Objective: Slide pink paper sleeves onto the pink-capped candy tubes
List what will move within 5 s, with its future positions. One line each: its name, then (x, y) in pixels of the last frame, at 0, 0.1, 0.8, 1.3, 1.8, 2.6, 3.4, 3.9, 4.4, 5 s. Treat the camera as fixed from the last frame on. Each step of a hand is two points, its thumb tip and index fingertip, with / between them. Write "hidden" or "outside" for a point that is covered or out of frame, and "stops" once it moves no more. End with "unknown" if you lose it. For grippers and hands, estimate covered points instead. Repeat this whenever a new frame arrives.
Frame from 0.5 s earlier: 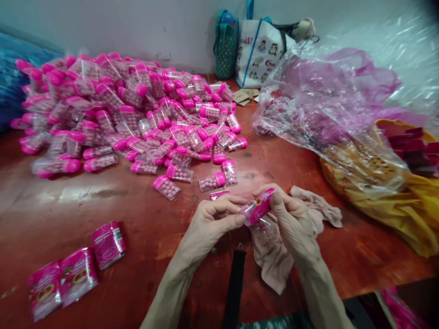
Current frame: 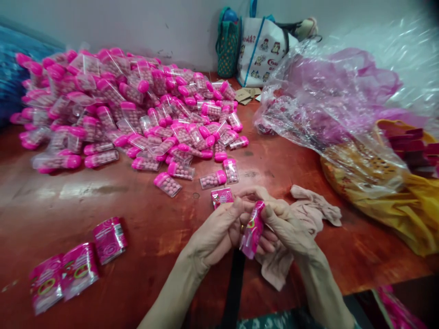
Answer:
pink printed sleeve: (252, 229) (249, 230) (245, 211) (235, 198) (235, 200) (239, 207) (231, 198) (232, 194) (232, 191) (238, 185)
pink-capped clear candy tube: hidden hidden hidden (261, 216) (271, 215) (264, 223) (257, 220) (256, 221) (256, 221) (258, 214)
left hand: (246, 198)/(269, 215) (250, 205)/(270, 210) (234, 196)/(238, 207) (226, 189)/(229, 193) (229, 191)/(231, 188) (234, 192)/(235, 190) (238, 193)/(234, 195) (245, 199)/(242, 198) (250, 200)/(254, 198) (249, 198)/(258, 199)
right hand: (261, 206)/(255, 230) (256, 208)/(253, 231) (266, 197)/(260, 199) (258, 218)/(259, 213) (263, 213)/(265, 211) (251, 221)/(249, 209) (245, 221)/(246, 210) (243, 221)/(244, 215) (245, 221)/(247, 213) (247, 213)/(247, 211)

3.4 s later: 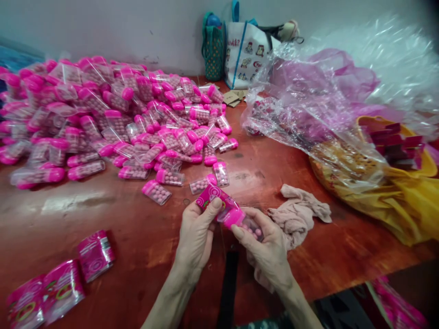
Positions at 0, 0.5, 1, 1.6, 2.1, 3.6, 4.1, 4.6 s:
pink printed sleeve: (217, 204) (219, 199) (219, 196) (225, 190) (225, 191) (253, 196) (250, 197) (244, 194)
pink-capped clear candy tube: (244, 225) (244, 226) (244, 226) (246, 219) (247, 221) (240, 220) (236, 219) (234, 226)
left hand: (224, 198)/(221, 201) (232, 204)/(229, 203) (237, 204)/(241, 202) (236, 203)/(245, 203) (235, 205)/(238, 211) (260, 231)/(248, 207) (250, 213)/(239, 204) (235, 202)/(237, 217)
right hand: (233, 226)/(235, 215) (232, 226)/(234, 220) (234, 226)/(236, 217) (235, 218)/(236, 215) (237, 222)/(236, 220) (256, 205)/(246, 210) unknown

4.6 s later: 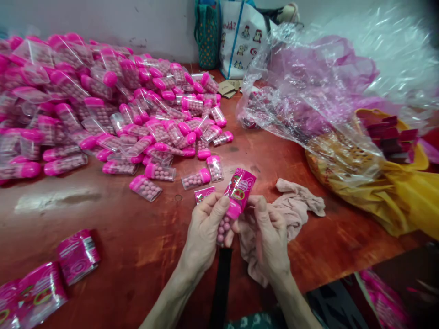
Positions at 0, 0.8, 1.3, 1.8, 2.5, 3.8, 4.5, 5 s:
pink printed sleeve: (239, 189) (247, 193) (240, 193) (221, 180) (218, 180) (216, 210) (224, 211) (222, 211)
pink-capped clear candy tube: (227, 223) (233, 218) (226, 215) (216, 213) (217, 224) (251, 222) (251, 234) (258, 224)
left hand: (229, 198)/(231, 213) (245, 214)/(241, 209) (240, 214)/(235, 212) (220, 196)/(220, 199) (214, 193)/(218, 201) (215, 195)/(208, 189) (217, 199)/(213, 203) (215, 198)/(211, 205)

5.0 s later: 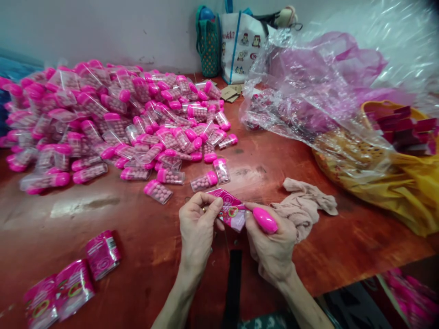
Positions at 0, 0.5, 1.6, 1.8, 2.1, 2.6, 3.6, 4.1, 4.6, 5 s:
pink printed sleeve: (230, 210) (226, 209) (238, 220) (235, 220) (225, 211) (233, 216) stops
pink-capped clear candy tube: (265, 222) hidden hidden (272, 220) (270, 224) (262, 234) (264, 228) (264, 227) (259, 229) (257, 230)
left hand: (222, 198)/(219, 205) (215, 195)/(211, 201) (231, 206)/(233, 216) (229, 202)/(229, 209) (219, 195)/(216, 199) (224, 201)/(227, 212) (222, 200)/(226, 212) (223, 200)/(227, 213) stops

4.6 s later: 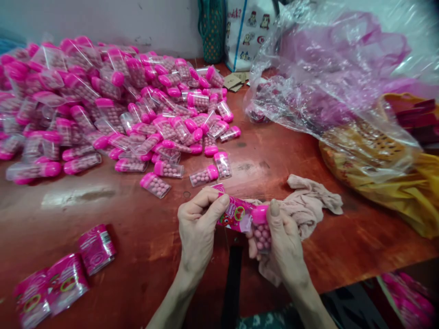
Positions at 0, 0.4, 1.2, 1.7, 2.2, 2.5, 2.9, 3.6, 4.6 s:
pink printed sleeve: (236, 215) (236, 215) (236, 214) (233, 213) (228, 203) (226, 196) (229, 198) (231, 195) (240, 189)
pink-capped clear candy tube: (262, 228) (261, 229) (259, 233) (256, 233) (253, 223) (250, 225) (251, 227) (249, 228) hidden
left hand: (226, 198)/(230, 212) (227, 198)/(231, 211) (227, 197)/(230, 210) (228, 195)/(228, 203) (232, 198)/(225, 193) (238, 203)/(222, 179) (247, 209)/(226, 177) (245, 209)/(245, 210) (246, 203)/(251, 206)
right hand: (270, 202)/(253, 221) (267, 203)/(253, 223) (267, 204)/(245, 223) (247, 221)/(242, 231) (242, 222)/(240, 226) (240, 224)/(237, 232) (242, 223)/(238, 227) (243, 217)/(239, 229) unknown

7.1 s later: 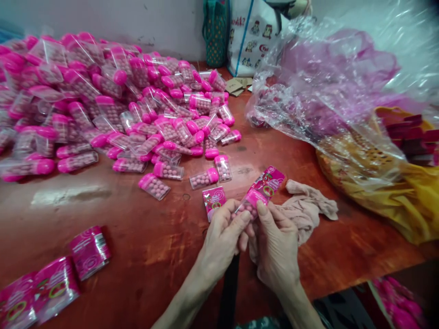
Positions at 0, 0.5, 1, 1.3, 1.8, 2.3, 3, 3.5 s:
pink printed sleeve: (266, 186) (277, 195) (270, 188) (259, 183) (255, 182) (252, 186) (248, 186) (245, 186)
pink-capped clear candy tube: (249, 207) (252, 215) (256, 210) (247, 208) (248, 206) (248, 206) (243, 205) (240, 205)
left hand: (249, 210)/(249, 218) (257, 217)/(257, 224) (253, 210)/(255, 220) (245, 204)/(247, 219) (247, 205)/(250, 217) (251, 208)/(252, 221) (246, 207)/(245, 221) (243, 207)/(242, 221)
right hand: (257, 208)/(251, 212) (267, 201)/(256, 206) (273, 206)/(258, 217) (267, 208)/(258, 197) (266, 209)/(256, 200) (264, 208)/(258, 213) (256, 210)/(255, 220) (254, 208)/(254, 218)

